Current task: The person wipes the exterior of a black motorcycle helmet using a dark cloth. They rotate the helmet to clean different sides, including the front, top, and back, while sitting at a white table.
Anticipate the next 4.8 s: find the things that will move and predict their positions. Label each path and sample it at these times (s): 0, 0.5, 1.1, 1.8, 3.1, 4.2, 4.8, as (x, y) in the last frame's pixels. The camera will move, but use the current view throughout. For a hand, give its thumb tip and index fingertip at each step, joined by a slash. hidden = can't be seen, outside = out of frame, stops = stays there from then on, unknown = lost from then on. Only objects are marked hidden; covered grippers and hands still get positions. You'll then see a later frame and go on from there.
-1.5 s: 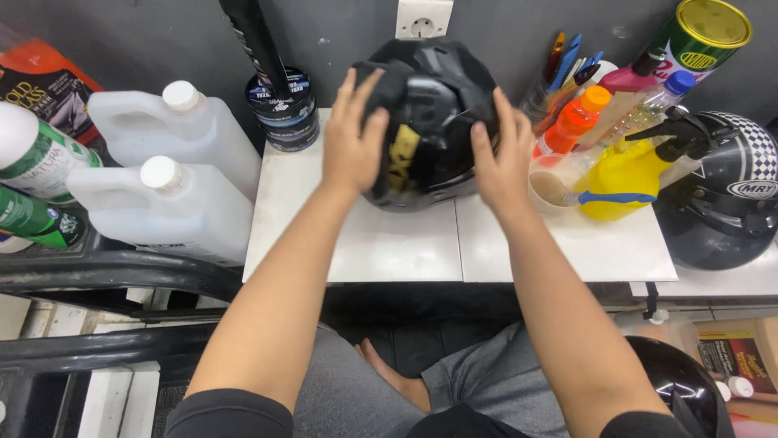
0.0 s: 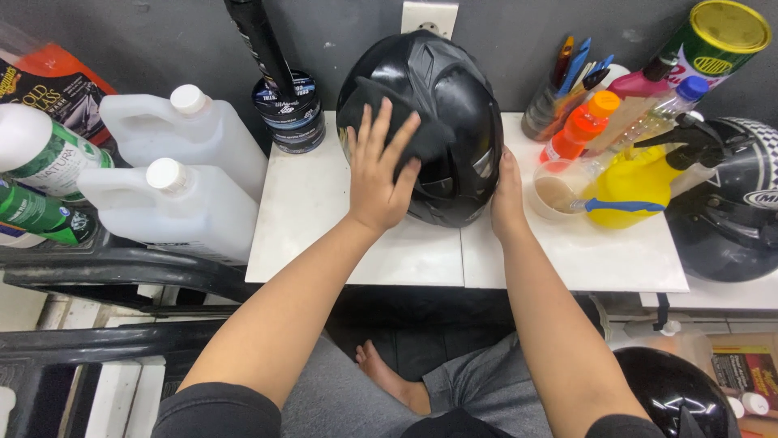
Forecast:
black BXP motorcycle helmet: (425, 125) (420, 129) (422, 138) (418, 139) (446, 128) (439, 128) (436, 130)
dark wiping cloth: (389, 119) (414, 95) (408, 108) (355, 212) (367, 194) (401, 114) (424, 144)
left hand: (416, 155)/(420, 116) (466, 124)/(469, 92) (441, 129)/(439, 86) (369, 165)/(329, 190) (372, 131)/(391, 170) (422, 129)/(415, 103) (462, 171)/(465, 127)
right hand: (508, 146)/(504, 135) (462, 191)/(486, 172) (454, 184)/(496, 152) (456, 183)/(498, 156) (475, 205)/(515, 167) (513, 184)/(492, 173) (488, 197)/(469, 194)

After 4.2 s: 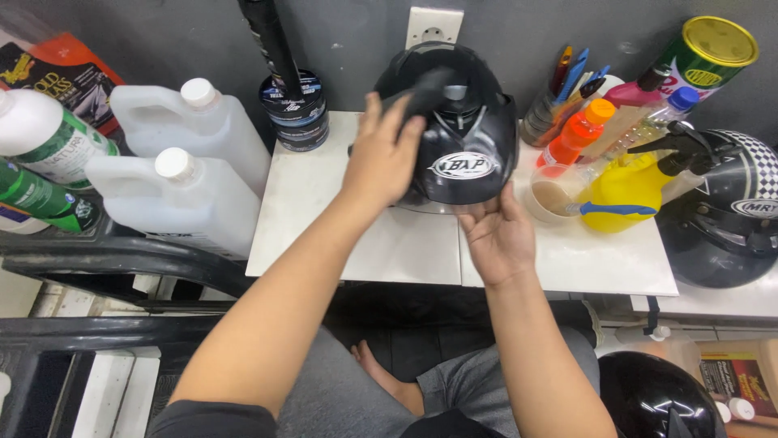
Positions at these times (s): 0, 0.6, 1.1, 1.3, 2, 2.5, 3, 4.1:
dark wiping cloth: (404, 109) (425, 138) (496, 128) (500, 148) (347, 121) (438, 138) (419, 144) (361, 197)
left hand: (424, 124)/(417, 100) (461, 164)/(465, 123) (517, 159)/(512, 146) (511, 158)/(510, 146) (357, 123)/(355, 123) (466, 155)/(469, 123) (444, 177)/(441, 144) (373, 195)/(369, 189)
right hand: (509, 180)/(489, 169) (485, 193)/(467, 189) (480, 195)/(468, 196) (488, 188)/(480, 188) (494, 191)/(479, 194) (479, 217)/(468, 222) (473, 218)/(458, 224) (464, 225)/(455, 231)

